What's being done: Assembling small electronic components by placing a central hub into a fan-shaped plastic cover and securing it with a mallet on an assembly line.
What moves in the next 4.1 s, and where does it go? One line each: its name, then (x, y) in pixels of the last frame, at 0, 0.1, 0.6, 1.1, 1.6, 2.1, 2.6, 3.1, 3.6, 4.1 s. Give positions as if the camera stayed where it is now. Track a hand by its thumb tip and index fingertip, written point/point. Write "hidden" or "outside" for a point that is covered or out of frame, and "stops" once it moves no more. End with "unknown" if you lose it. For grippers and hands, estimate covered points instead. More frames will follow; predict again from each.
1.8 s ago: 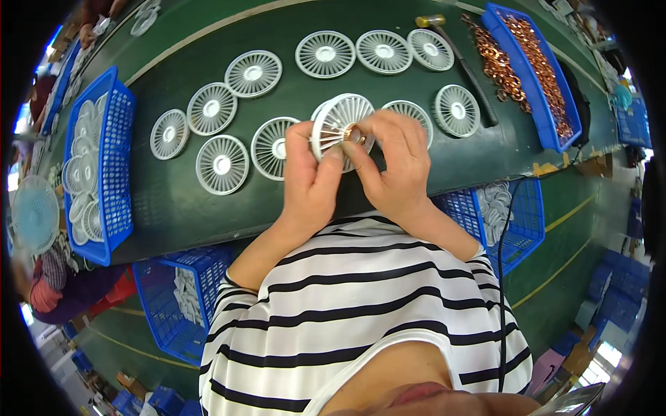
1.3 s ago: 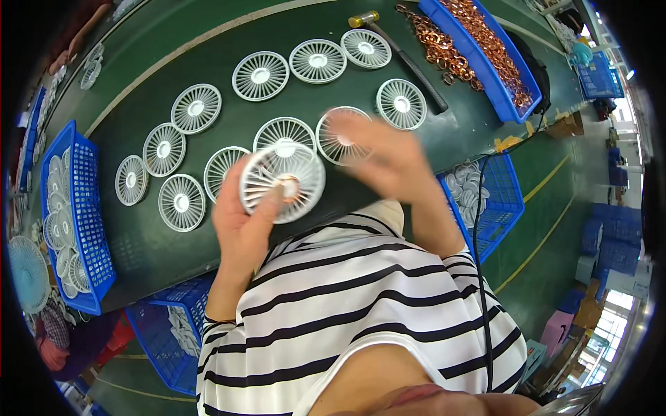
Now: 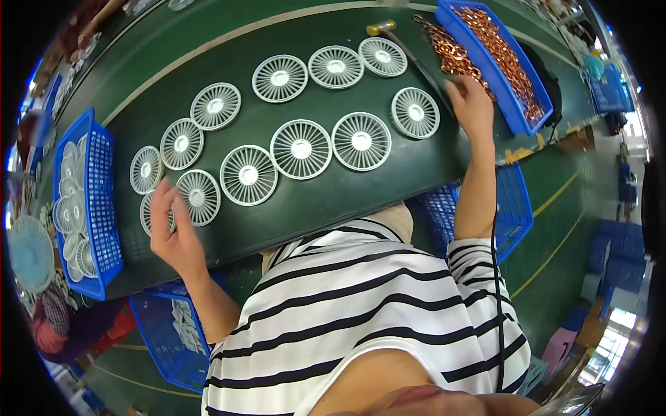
yellow-headed mallet: (414, 60) (414, 60) (464, 78) (483, 152) (470, 145) (415, 172) (404, 168) (360, 168) (350, 155) (284, 208)
white round fan cover: (249, 175) (249, 175) (249, 175) (249, 175) (249, 175) (249, 175) (249, 175) (249, 175) (253, 180) (266, 182)
white round fan cover: (301, 149) (301, 149) (301, 149) (301, 149) (301, 149) (301, 149) (298, 146) (310, 152) (329, 126) (329, 126)
white round fan cover: (361, 141) (361, 141) (361, 141) (361, 141) (361, 141) (365, 144) (379, 135) stops
white round fan cover: (415, 112) (415, 112) (415, 112) (425, 122) stops
left hand: (178, 200)/(173, 188) (218, 173)/(216, 157) (413, 143)/(420, 86) (420, 147)/(427, 83) (406, 150)/(419, 80) (371, 169)/(366, 89) (309, 169)/(296, 95) (326, 178)/(296, 99) (268, 202)/(229, 137) (282, 203)/(234, 139)
right hand: (447, 84)/(455, 80) (436, 85)/(445, 78) (471, 104)/(470, 101) (484, 201)/(481, 178) (477, 180)/(477, 160) (445, 208)/(439, 183) (439, 193)/(433, 170) (419, 198)/(409, 172) (420, 187)/(408, 165) (375, 215)/(351, 191)

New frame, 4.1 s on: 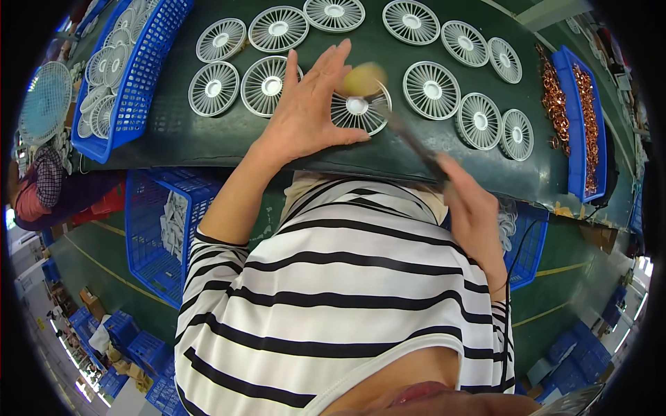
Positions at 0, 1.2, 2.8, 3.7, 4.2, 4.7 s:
yellow-headed mallet: (402, 130) (355, 100) (528, 99) (532, 78) (482, 42) (456, 27)
white round fan cover: (213, 88) (215, 90) hidden hidden (241, 110) (241, 110)
white round fan cover: (357, 105) (384, 84) stops
left hand: (358, 134)/(350, 46) (241, 101)/(188, 64) (496, 83)/(511, 37) (462, 70)/(479, 14) (406, 53)/outside (361, 42)/outside
right hand: (448, 189)/(442, 155) (417, 142)/(401, 116) (542, 152)/(545, 133) (537, 136)/(537, 113) (514, 102)/(510, 78) (498, 76)/(490, 55)

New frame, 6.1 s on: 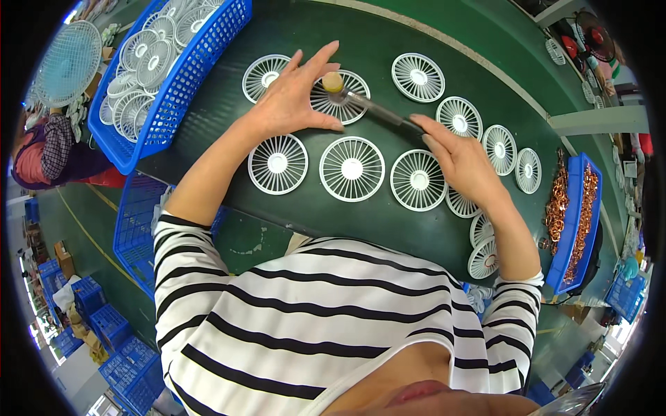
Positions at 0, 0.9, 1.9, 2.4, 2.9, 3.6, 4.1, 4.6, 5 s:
yellow-headed mallet: (377, 110) (341, 104) (546, 155) stops
blue perforated basket: (164, 73) (164, 73) (164, 73) (164, 73) (164, 73) (164, 73) (164, 73) (237, 30) (292, 13)
white round fan cover: (278, 163) (278, 163) (278, 163) (331, 200) hidden hidden hidden hidden hidden
white round fan cover: (486, 258) (486, 258) (486, 258) (477, 237) hidden hidden hidden hidden hidden
white round fan cover: (528, 171) (528, 171) (498, 127) (504, 126) hidden hidden hidden hidden hidden
white round fan cover: (418, 77) (418, 77) (449, 84) (449, 78) hidden hidden hidden hidden hidden
white round fan cover: (339, 97) (464, 133) (464, 133) (464, 133) hidden hidden hidden hidden hidden
white round fan cover: (268, 79) (305, 88) (434, 123) (434, 123) hidden hidden hidden hidden hidden
pile of white fan covers: (151, 68) (151, 68) (151, 68) (151, 68) (151, 68) (151, 68) (151, 68) (230, 31) (285, 9)
left hand: (335, 127)/(334, 45) (313, 116)/(288, 44) (441, 93)/(439, 66) (336, 233)/(357, 176) (461, 65)/(473, 28) (394, 81)/(395, 58) (117, 125)/(99, 135) (143, 94)/(148, 76) (186, 25)/(200, 13)
right hand: (436, 137)/(424, 113) (392, 121)/(380, 99) (508, 130)/(513, 112) (448, 249)/(487, 207) (498, 50)/(509, 43) (437, 58)/(435, 45) (420, 28)/(423, 23) (380, 17)/(364, 27) (455, 52)/(420, 54)

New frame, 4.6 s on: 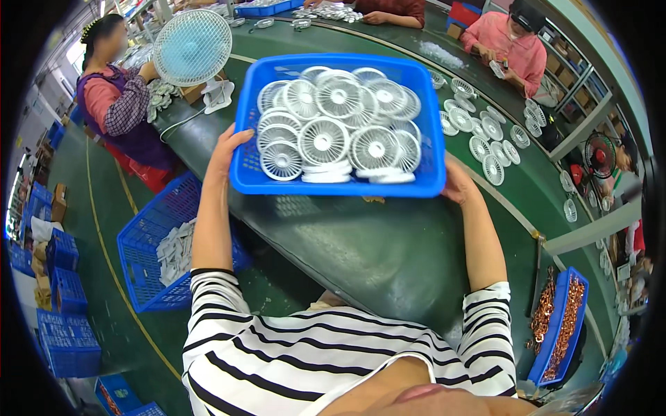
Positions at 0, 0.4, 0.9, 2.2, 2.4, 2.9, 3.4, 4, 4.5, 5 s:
blue perforated basket: (338, 125) (386, 134) (411, 117) (316, 68) (356, 71) (418, 110) (569, 173) (510, 401) stops
pile of white fan covers: (338, 125) (386, 130) (404, 121) (292, 117) (295, 117) (307, 114) (371, 175) (371, 175) (371, 175) (316, 150)
left hand: (250, 132)/(256, 120) (307, 99)/(316, 94) (281, 67)/(290, 71) (276, 75)/(266, 75) (277, 85)/(266, 85) (308, 86)/(300, 77) (327, 108)/(330, 92) (328, 103)/(325, 91) (314, 103)/(314, 91) (333, 110)/(330, 93)
right hand: (438, 153)/(423, 156) (482, 190)/(457, 186) (457, 206)/(457, 189) (373, 128)/(389, 95) (405, 130)/(416, 106) (467, 190)/(479, 176) (534, 265)/(555, 259) (571, 340)/(576, 324) (424, 256)/(423, 244) (276, 264)/(263, 241)

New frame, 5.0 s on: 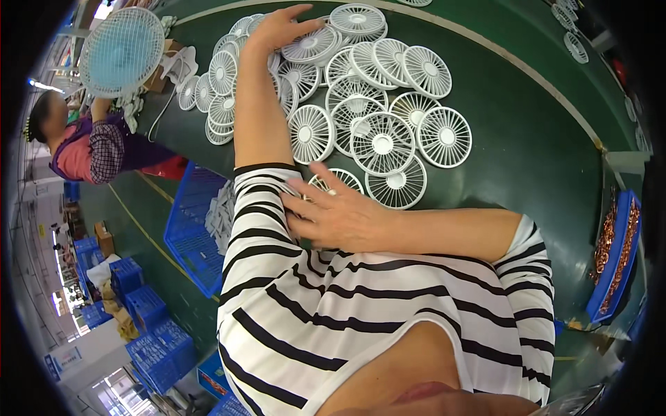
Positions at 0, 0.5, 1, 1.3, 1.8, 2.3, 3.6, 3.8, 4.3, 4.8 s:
pile of white fan covers: (312, 83) (335, 70) stops
white round fan cover: (395, 180) (492, 187) (525, 188) (525, 188) (525, 189) (543, 216) (551, 282) (553, 280) (557, 273) (556, 264)
white round fan cover: (334, 192) (439, 196) (501, 191) stops
white round fan cover: hidden (425, 209) (474, 192) stops
copper ring: hidden hidden hidden (593, 254) (581, 260) (569, 260) (553, 282) (553, 288) (557, 276) (563, 276)
left hand: (317, 25)/(305, 7) (363, 33)/outside (350, 177)/(347, 154) (484, 227)/(502, 185) (519, 209)/(533, 167) (519, 242)/(552, 201) (557, 292)/(559, 257) (552, 285)/(563, 260) (561, 272)/(563, 253) (559, 260)/(562, 241)
right hand: (315, 232)/(291, 215) (423, 236)/(412, 218) (581, 226)/(592, 217) (589, 253)/(591, 255) (574, 266)/(579, 265) (560, 264)/(568, 265) (548, 287)/(562, 277) (551, 289)/(562, 277) (548, 281)/(563, 274) (555, 280)/(562, 285)

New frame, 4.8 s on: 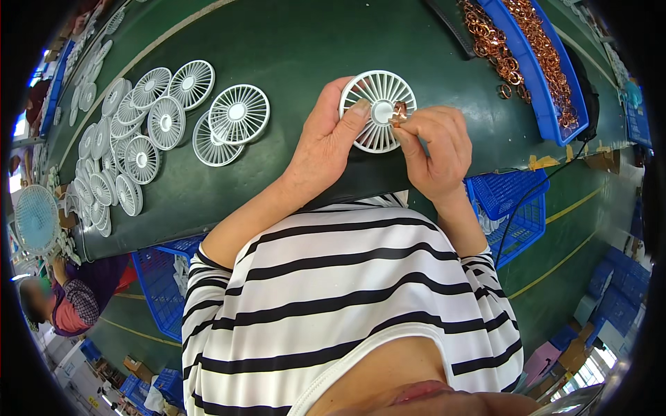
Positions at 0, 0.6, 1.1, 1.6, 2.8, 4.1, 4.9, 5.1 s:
white round fan cover: (238, 113) (238, 113) (238, 113) (238, 113) (238, 113) (335, 113) (334, 117) (326, 103)
copper ring: (399, 113) (388, 107) (394, 107) (378, 106) hidden hidden hidden hidden
left hand: (364, 104)/(366, 83) (372, 118)/(366, 91) (364, 108)/(357, 94) (367, 119)/(360, 93) (369, 138)/(354, 72) (324, 110)/(321, 100) (339, 125)/(329, 94) (329, 124)/(328, 95)
right hand: (393, 129)/(406, 125) (379, 117)/(389, 121) (386, 115)/(396, 119) (375, 113)/(383, 114) (497, 90)/(505, 92) (348, 127)/(350, 121) (416, 107)/(421, 82) (491, 65)/(503, 64)

